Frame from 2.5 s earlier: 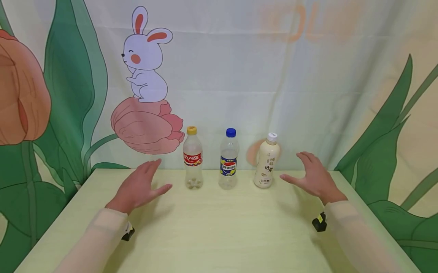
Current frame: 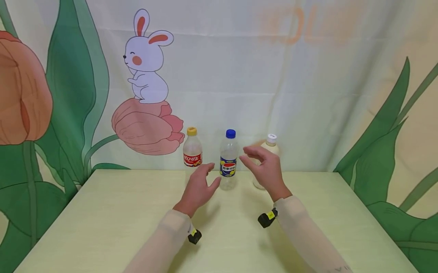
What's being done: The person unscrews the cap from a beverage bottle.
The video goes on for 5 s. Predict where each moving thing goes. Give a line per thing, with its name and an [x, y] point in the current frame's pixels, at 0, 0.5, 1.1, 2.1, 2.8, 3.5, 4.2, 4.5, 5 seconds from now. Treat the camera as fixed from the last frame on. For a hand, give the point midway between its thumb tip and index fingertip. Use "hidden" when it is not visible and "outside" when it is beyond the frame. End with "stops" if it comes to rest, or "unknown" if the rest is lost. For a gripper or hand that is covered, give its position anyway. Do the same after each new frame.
clear Pepsi bottle with blue label: [229, 164] [229, 164] [229, 164] [228, 162] [229, 162] [228, 161] [228, 167] [228, 171] [228, 177]
left hand: [213, 167] [216, 165] [219, 161] [224, 155] [225, 155] [225, 155] [226, 160] [226, 163] [227, 169]
right hand: [235, 152] [230, 143] [227, 137] [223, 132] [222, 132] [220, 132] [221, 135] [221, 138] [221, 143]

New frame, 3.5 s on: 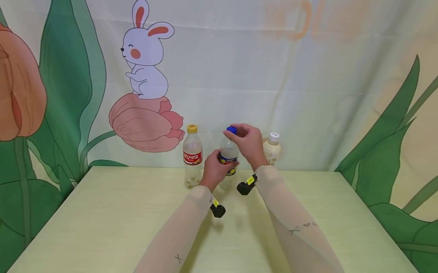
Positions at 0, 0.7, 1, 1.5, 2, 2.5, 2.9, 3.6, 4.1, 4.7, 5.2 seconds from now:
clear Pepsi bottle with blue label: [229, 160] [229, 166] [229, 170] [229, 177] [231, 186] [233, 195] [233, 199] [233, 201] stops
blue bottle cap: [231, 130] [233, 133] [232, 136] [233, 140] [234, 147] [238, 153] [236, 157] stops
left hand: [226, 154] [227, 159] [227, 162] [228, 169] [231, 177] [235, 185] [235, 188] stops
right hand: [221, 130] [223, 133] [222, 136] [223, 141] [223, 147] [225, 153] [224, 157] stops

